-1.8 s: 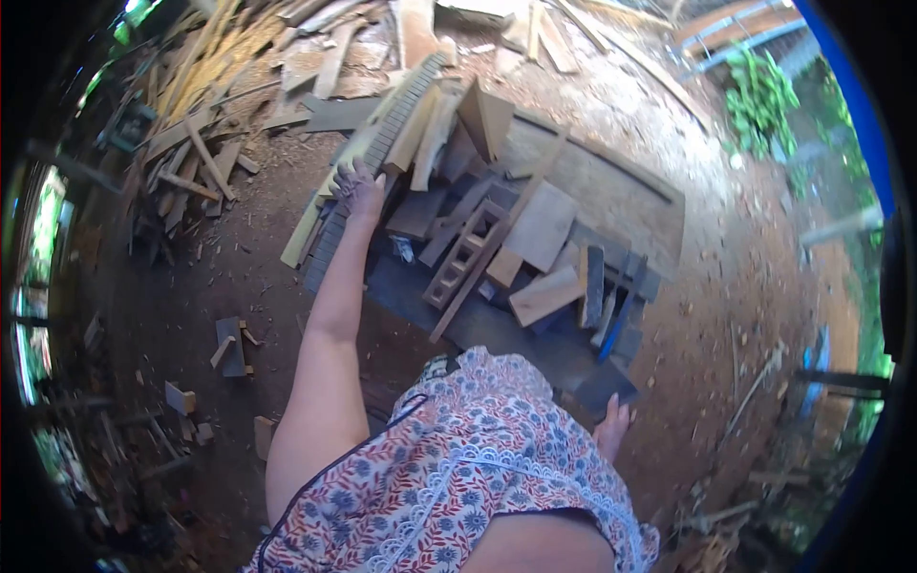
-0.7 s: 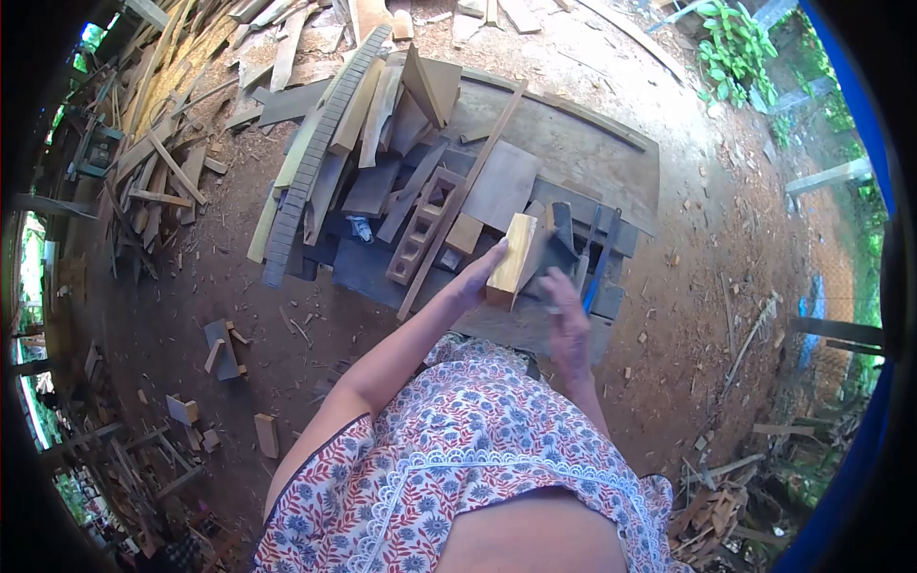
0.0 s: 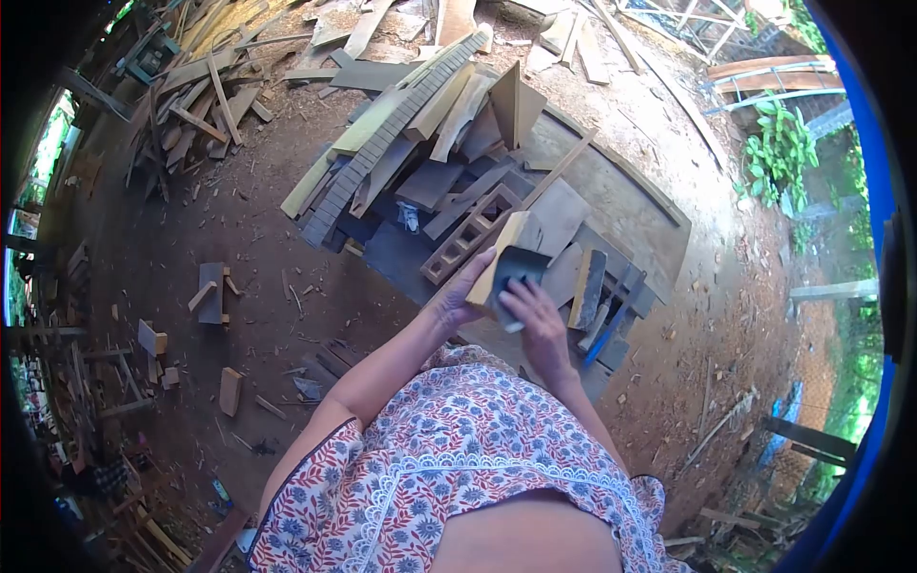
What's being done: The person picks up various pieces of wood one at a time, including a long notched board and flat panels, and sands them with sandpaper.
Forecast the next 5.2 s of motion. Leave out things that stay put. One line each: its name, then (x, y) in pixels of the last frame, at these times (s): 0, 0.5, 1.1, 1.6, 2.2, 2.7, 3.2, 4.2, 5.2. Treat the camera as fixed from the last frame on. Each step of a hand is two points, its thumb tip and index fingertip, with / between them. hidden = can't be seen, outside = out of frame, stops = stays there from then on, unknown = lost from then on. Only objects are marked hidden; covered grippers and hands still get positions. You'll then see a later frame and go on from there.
dark sandpaper sheet: (519, 278) (531, 276) (519, 263) (474, 295) (483, 267) (533, 303) (585, 335) (619, 283) (613, 266)
long thick wooden block: (502, 254) (505, 251) (493, 254) (478, 243) (456, 254) (453, 242) (419, 184) stops
small wooden block: (508, 253) (508, 253) (508, 253) (508, 253) (508, 253) (508, 253) (508, 253) (575, 284) (528, 259)
left hand: (491, 246)/(518, 252) (478, 233)/(505, 236) (461, 235)/(497, 240) (441, 222)/(485, 231) (423, 219)/(464, 222) (438, 230)/(459, 226) (405, 174)/(416, 180) (573, 265)/(583, 272) (503, 249)/(527, 247)
right hand: (522, 315)/(505, 294) (527, 324)/(519, 299) (510, 290)/(506, 259) (482, 341)/(461, 319) (493, 323)/(478, 296) (549, 322)/(549, 302) (598, 352)/(592, 339) (617, 316)/(617, 293) (621, 316)/(620, 293)

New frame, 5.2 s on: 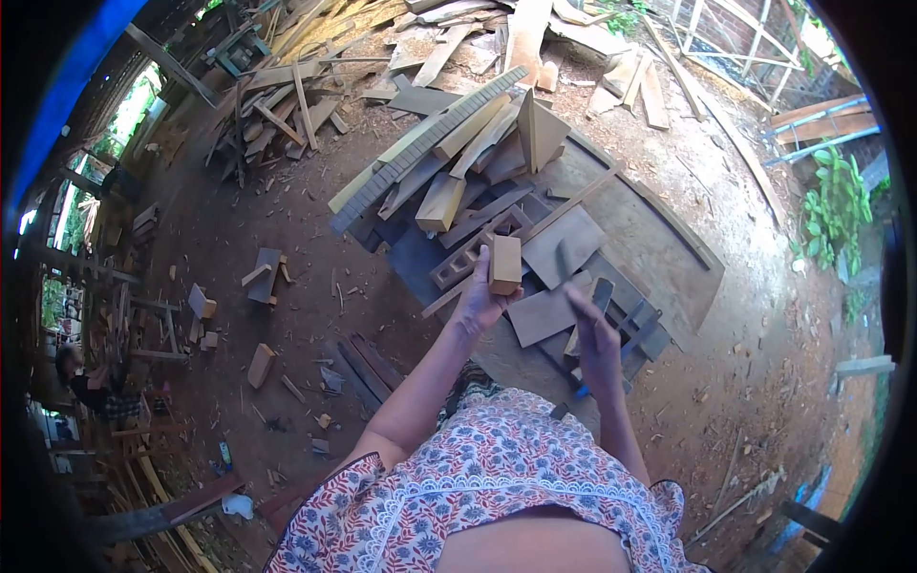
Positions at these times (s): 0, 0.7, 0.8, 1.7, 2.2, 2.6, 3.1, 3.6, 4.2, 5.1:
dark sandpaper sheet: (565, 266) (540, 261) (529, 256) (593, 337) (613, 340) (617, 353) (541, 240) (605, 267) (529, 291) (497, 340)
small wooden block: (504, 264) (490, 256) (511, 272) (422, 194) (430, 185) stops
wide flat wooden panel: (563, 245) (563, 245) (563, 245) (563, 245) (563, 245) (566, 242) (540, 291) (507, 282) (541, 305) (511, 321)
left hand: (476, 248)/(506, 253) (458, 234)/(496, 236) (485, 251)/(513, 252) (441, 203)/(411, 193) (518, 244)/(510, 248) (552, 254)/(548, 266) (515, 303)/(519, 298) (473, 297)/(482, 292) (500, 328)/(507, 311) (474, 327)/(487, 329)
right hand: (573, 322)/(568, 294) (549, 312)/(537, 285) (545, 299)/(535, 275) (606, 341)/(602, 329) (619, 344)/(616, 333) (626, 359)/(626, 347) (543, 275)/(531, 252) (605, 286)/(603, 273) (550, 324)/(536, 303) (505, 377)/(485, 357)

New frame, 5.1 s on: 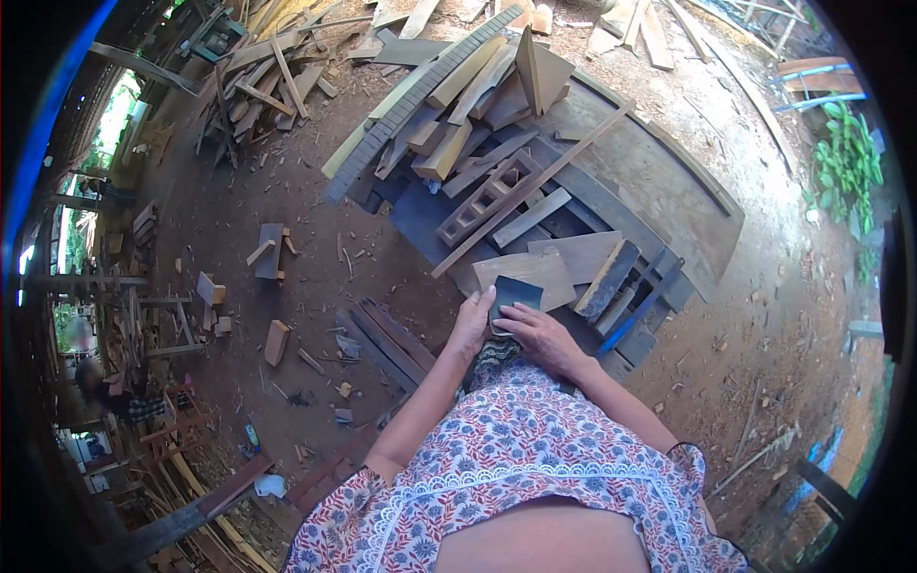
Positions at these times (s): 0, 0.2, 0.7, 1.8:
dark sandpaper sheet: (514, 301) (559, 260) (651, 252) (640, 293)
wide flat wooden panel: (527, 276) (507, 276) (511, 244) (453, 75)
left hand: (488, 287)/(503, 288) (475, 282)/(486, 277) (463, 254)/(471, 241) (442, 224)/(424, 214)
right hand: (526, 340)/(503, 321) (565, 295)/(556, 272) (650, 270)/(652, 256) (639, 305)/(641, 293)

